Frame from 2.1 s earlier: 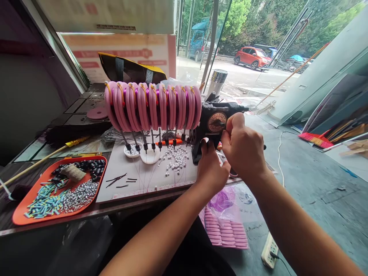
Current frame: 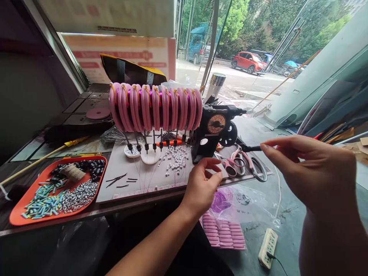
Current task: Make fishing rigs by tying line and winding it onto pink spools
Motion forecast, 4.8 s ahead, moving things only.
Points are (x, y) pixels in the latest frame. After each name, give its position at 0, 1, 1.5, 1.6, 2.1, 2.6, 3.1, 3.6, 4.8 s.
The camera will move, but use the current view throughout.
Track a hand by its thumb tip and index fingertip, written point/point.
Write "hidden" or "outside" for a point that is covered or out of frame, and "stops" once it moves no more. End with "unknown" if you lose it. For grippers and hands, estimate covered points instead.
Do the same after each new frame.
thin pink fishing line: (241, 153) (218, 145) (218, 145) (218, 144) (222, 178) (212, 218) (214, 227) (215, 247) (204, 257)
left hand: (221, 174)/(222, 165) (222, 169)/(218, 147) (225, 161)/(212, 138) (223, 161)/(211, 137) (224, 210)/(217, 180) outside/(215, 231) (218, 226)/(212, 222) (224, 241)/(214, 245) (215, 240)/(206, 245)
right hand: (263, 146)/(264, 150) (225, 135)/(223, 139) (224, 136)/(223, 139) (224, 135)/(223, 139) (229, 167)/(225, 158) (215, 206)/(204, 207) (214, 234)/(212, 251) (212, 260)/outside outside

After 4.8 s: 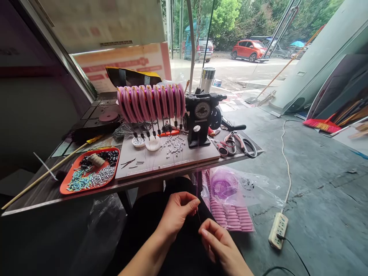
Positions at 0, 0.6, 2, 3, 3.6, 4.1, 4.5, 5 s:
small pink-handled scissors: (220, 146) (220, 146) (243, 145) (224, 233) (222, 227) (226, 227) (224, 224) (222, 224)
thin pink fishing line: (199, 215) (201, 217) (199, 202) (201, 208) stops
left hand: (205, 199)/(200, 206) (208, 209)/(203, 214) (202, 204)/(198, 210) (205, 206)/(198, 210) stops
right hand: (202, 227)/(203, 236) (198, 228)/(202, 237) (240, 151)/(244, 149) (235, 241)/(235, 231) (234, 230)/(234, 228) (238, 234)/(237, 226) (236, 230)/(235, 223) (234, 228)/(233, 225)

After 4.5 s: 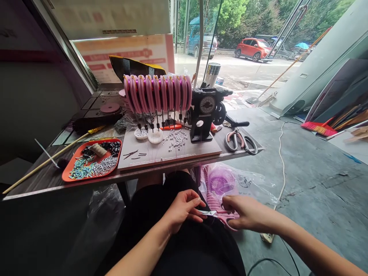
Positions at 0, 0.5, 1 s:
small pink-handled scissors: (221, 215) (219, 216) (228, 204)
right hand: (233, 221)/(232, 215) (230, 219)/(230, 216) (241, 205)/(242, 204)

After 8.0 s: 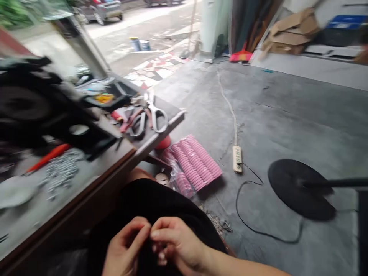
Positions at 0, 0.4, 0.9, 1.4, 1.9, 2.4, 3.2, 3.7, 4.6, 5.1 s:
thin pink fishing line: (151, 228) (140, 235) (138, 217) (115, 186) (107, 199) (100, 207) (95, 209) (88, 209) (102, 206) (94, 209)
left hand: (152, 231)/(146, 237) (118, 259)/(117, 251) (117, 226)/(120, 232) (93, 199)/(99, 207) (107, 204)/(115, 202) (102, 210)/(107, 210) (90, 206)/(97, 210) (75, 208)/(84, 212) (105, 211)/(102, 221) (90, 213)/(93, 213)
right hand: (150, 236)/(153, 238) (145, 265)/(156, 266) (149, 217)/(159, 217) (133, 180)/(139, 182) (100, 205)/(116, 205) (92, 212)/(109, 209) (94, 219)/(109, 209) (102, 207)/(97, 208) (96, 206)/(110, 207) (87, 218)/(105, 214)

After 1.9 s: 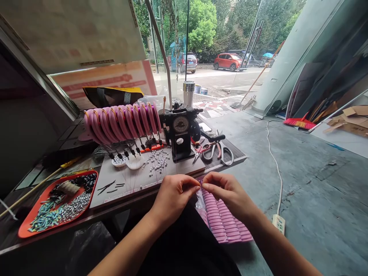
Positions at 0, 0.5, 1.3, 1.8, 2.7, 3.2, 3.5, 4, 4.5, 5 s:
left hand: (199, 188)/(203, 189) (201, 189)/(201, 191) (201, 182)/(199, 187) (200, 178)/(198, 184) (200, 191)/(199, 196) (196, 187)/(199, 188) (199, 192)/(201, 193) (198, 180)/(196, 186) stops
right hand: (201, 185)/(204, 191) (201, 186)/(203, 191) (199, 191)/(200, 191) (200, 187)/(201, 186) (201, 184)/(203, 190) (199, 188)/(200, 193) (202, 187)/(203, 193) (199, 188)/(198, 188) stops

